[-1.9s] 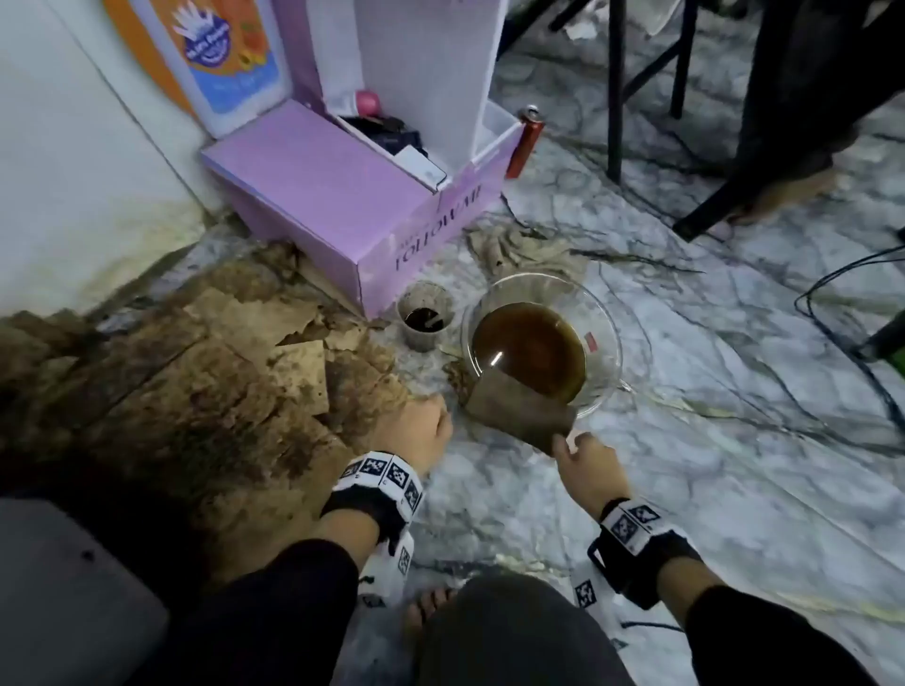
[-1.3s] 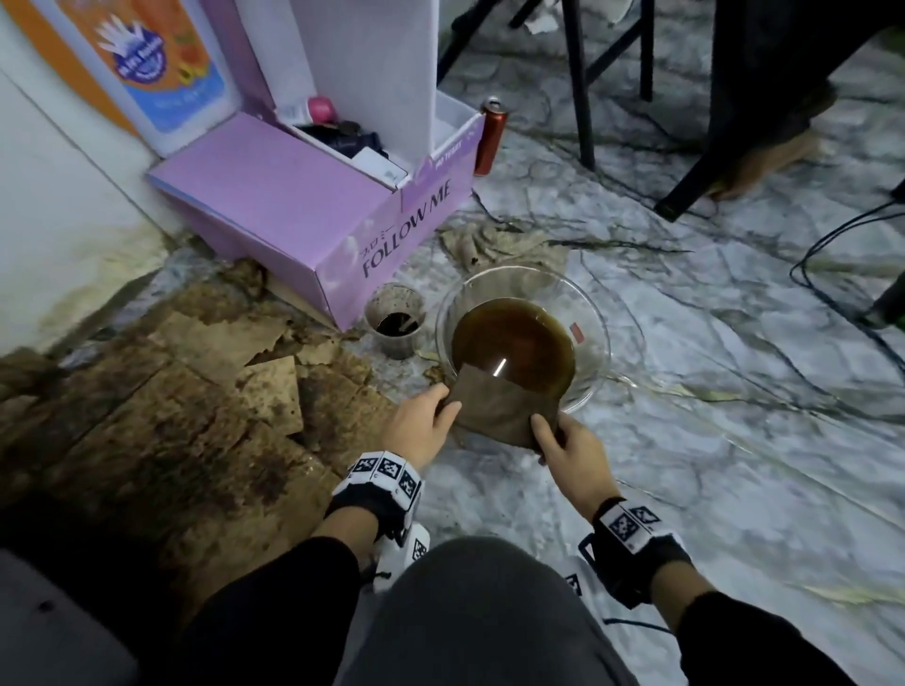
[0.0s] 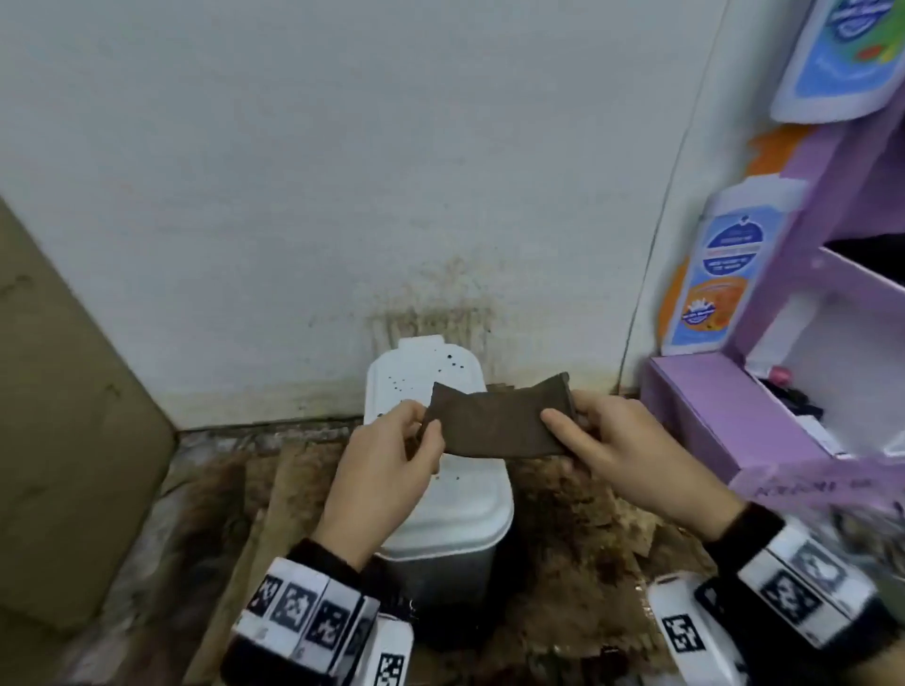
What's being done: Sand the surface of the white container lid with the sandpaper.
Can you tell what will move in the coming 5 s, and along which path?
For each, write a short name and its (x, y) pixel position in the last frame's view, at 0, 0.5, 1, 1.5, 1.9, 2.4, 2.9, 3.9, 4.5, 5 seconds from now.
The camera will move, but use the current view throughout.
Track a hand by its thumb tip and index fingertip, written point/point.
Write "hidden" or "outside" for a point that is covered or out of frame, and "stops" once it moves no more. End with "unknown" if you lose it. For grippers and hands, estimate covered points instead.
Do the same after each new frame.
brown sandpaper sheet: (499, 420) (434, 470) (423, 473) (448, 464) (449, 431) (460, 469) (459, 400) (458, 470) (453, 380) (464, 462)
left hand: (438, 421)/(433, 447) (380, 481)/(371, 490) (381, 475)/(375, 469) (395, 472)/(369, 428) (429, 517)/(362, 429) (439, 528)/(371, 429) (435, 525)/(369, 425) (437, 528)/(372, 429) (433, 525)/(372, 424) (438, 532)/(378, 430)
right hand: (545, 414)/(556, 440) (474, 470)/(501, 496) (436, 488)/(431, 431) (433, 493)/(462, 441) (437, 426)/(461, 378) (448, 478)/(474, 422) (439, 391)/(459, 353) (447, 464)/(451, 410) (439, 368)/(443, 338) (455, 456)/(460, 404)

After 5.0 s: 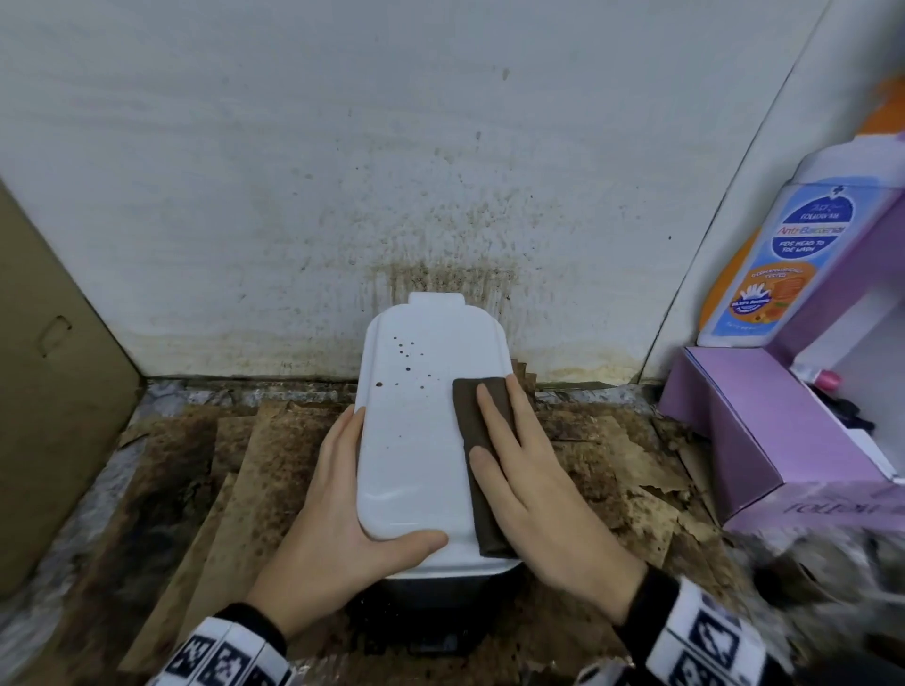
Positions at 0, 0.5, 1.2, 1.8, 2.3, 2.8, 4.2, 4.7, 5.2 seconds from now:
brown sandpaper sheet: (484, 455) (515, 404) (522, 449) (504, 362) (505, 440) (472, 396) (474, 350) (484, 426) (479, 390)
right hand: (473, 447)/(484, 380) (512, 384)/(516, 348) (517, 435)/(523, 390) (495, 334)/(499, 303) (505, 435)/(509, 377) (466, 397)/(470, 342) (461, 339)/(472, 297) (475, 420)/(487, 358) (464, 381)/(480, 330)

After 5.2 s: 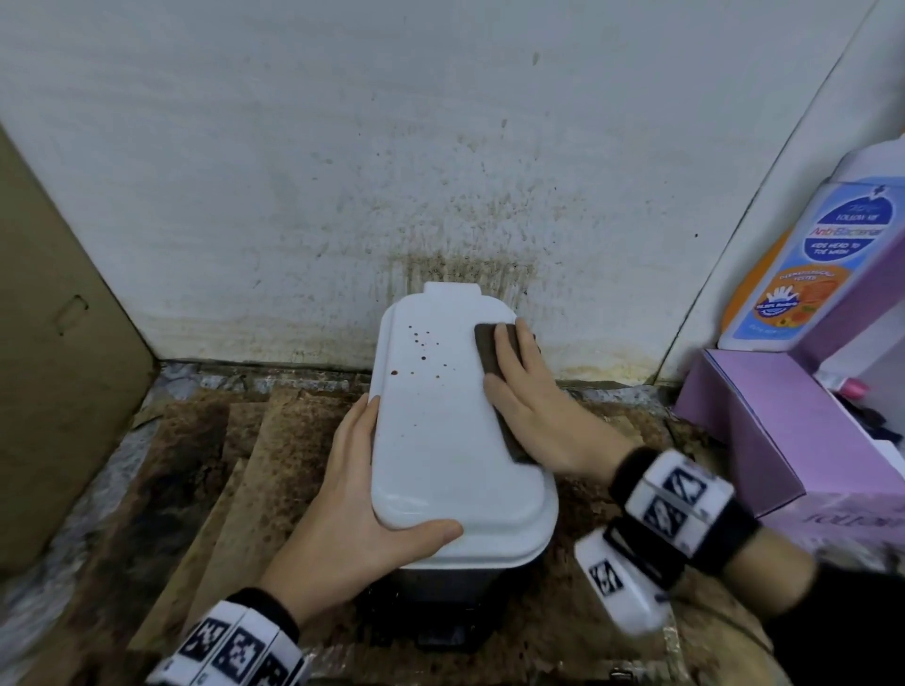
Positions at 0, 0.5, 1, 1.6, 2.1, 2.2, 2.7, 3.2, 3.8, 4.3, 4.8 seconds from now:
brown sandpaper sheet: (499, 385) (501, 366) (501, 448) (486, 334) (497, 463) (494, 462) (495, 347) (499, 386) (498, 389) (494, 359) (493, 455)
right hand: (485, 375)/(502, 323) (483, 356)/(501, 306) (494, 438)/(507, 368) (478, 330)/(491, 290) (490, 504)/(493, 447) (490, 495)/(495, 432) (476, 333)/(484, 293) (483, 377)/(504, 322) (483, 379)/(496, 325) (483, 348)/(497, 303) (487, 455)/(494, 383)

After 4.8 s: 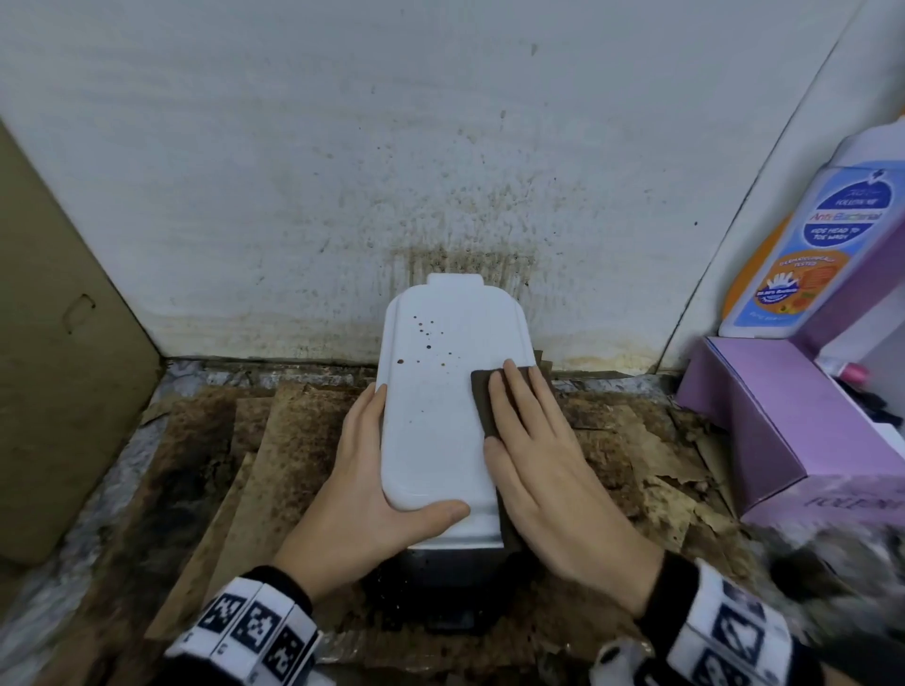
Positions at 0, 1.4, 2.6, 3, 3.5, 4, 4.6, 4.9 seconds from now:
brown sandpaper sheet: (499, 438) (507, 408) (453, 430) (447, 388) (446, 320) (444, 399) (443, 346) (441, 322)
left hand: (464, 515)/(395, 379) (441, 561)/(366, 381) (482, 430)/(431, 374) (471, 394)/(436, 333) (453, 315)/(434, 273) (456, 403)/(428, 337) (453, 347)/(426, 298) (451, 321)/(427, 279)
right hand: (494, 438)/(498, 369) (472, 427)/(487, 365) (534, 402)/(519, 364) (524, 413)/(532, 361) (519, 408)/(531, 355) stops

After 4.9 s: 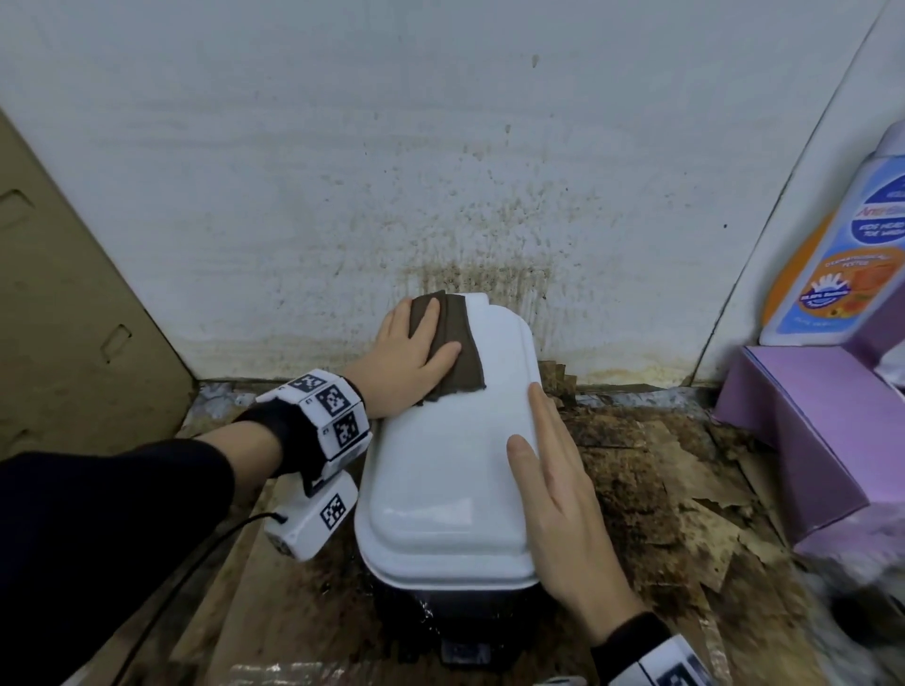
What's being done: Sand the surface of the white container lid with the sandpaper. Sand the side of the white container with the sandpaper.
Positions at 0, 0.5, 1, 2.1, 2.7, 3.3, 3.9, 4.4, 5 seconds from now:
brown sandpaper sheet: (445, 345) (440, 450) (446, 369) (442, 431) (454, 324) (455, 331) (446, 459) (504, 474) (486, 467)
left hand: (455, 345)/(431, 301) (456, 459)/(429, 382) (457, 373)/(430, 326) (458, 440)/(439, 369) (466, 320)/(447, 281) (471, 332)/(463, 288) (466, 466)/(449, 390) (538, 475)/(515, 400) (419, 467)/(426, 407)
right hand: (517, 442)/(537, 378) (508, 448)/(539, 381) (498, 449)/(544, 374) (490, 461)/(542, 380) (489, 456)/(545, 371) (491, 461)/(543, 373) (533, 436)/(536, 386) (592, 400)/(548, 380) (433, 478)/(462, 423)

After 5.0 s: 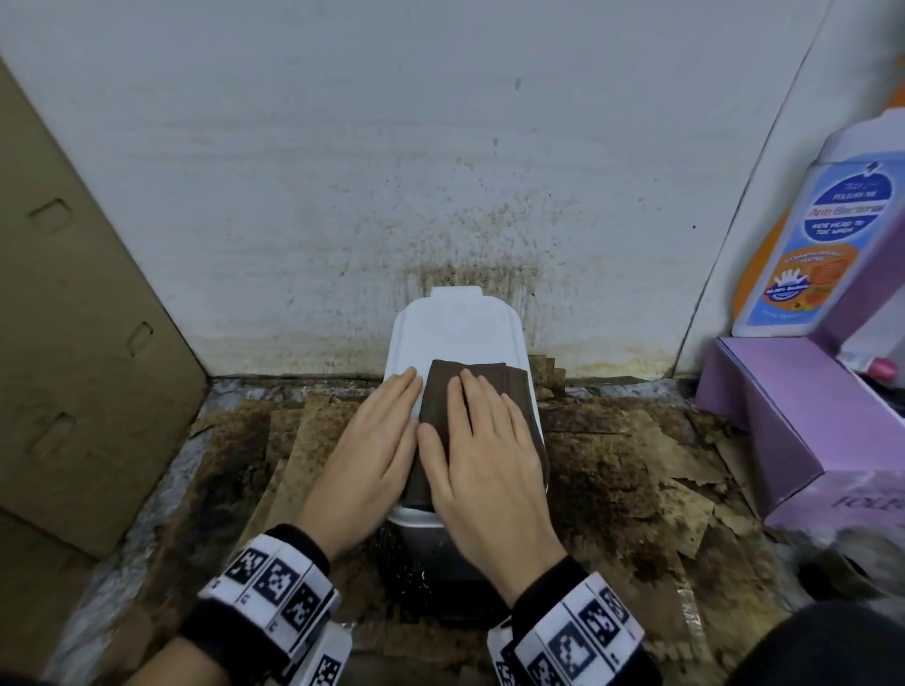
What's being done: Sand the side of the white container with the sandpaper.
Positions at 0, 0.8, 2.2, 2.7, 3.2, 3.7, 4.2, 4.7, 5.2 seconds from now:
brown sandpaper sheet: (474, 421) (529, 418) (406, 466) (448, 483) (452, 488) (400, 437) (468, 503) (403, 442) (451, 484)
white lidded container: (457, 430) (457, 430) (365, 432) stops
left hand: (418, 421)/(423, 375) (408, 419)/(412, 373) (359, 406)/(325, 353) (360, 408)/(329, 353) (358, 409)/(328, 355) (374, 409)/(341, 353) (364, 408)/(333, 352) stops
right hand: (429, 427)/(454, 388) (537, 411)/(536, 377) (408, 466)/(420, 428) (445, 479)/(459, 451) (452, 493)/(461, 459) (400, 443)/(408, 400) (469, 505)/(479, 473) (409, 460)/(412, 415) (449, 488)/(459, 454)

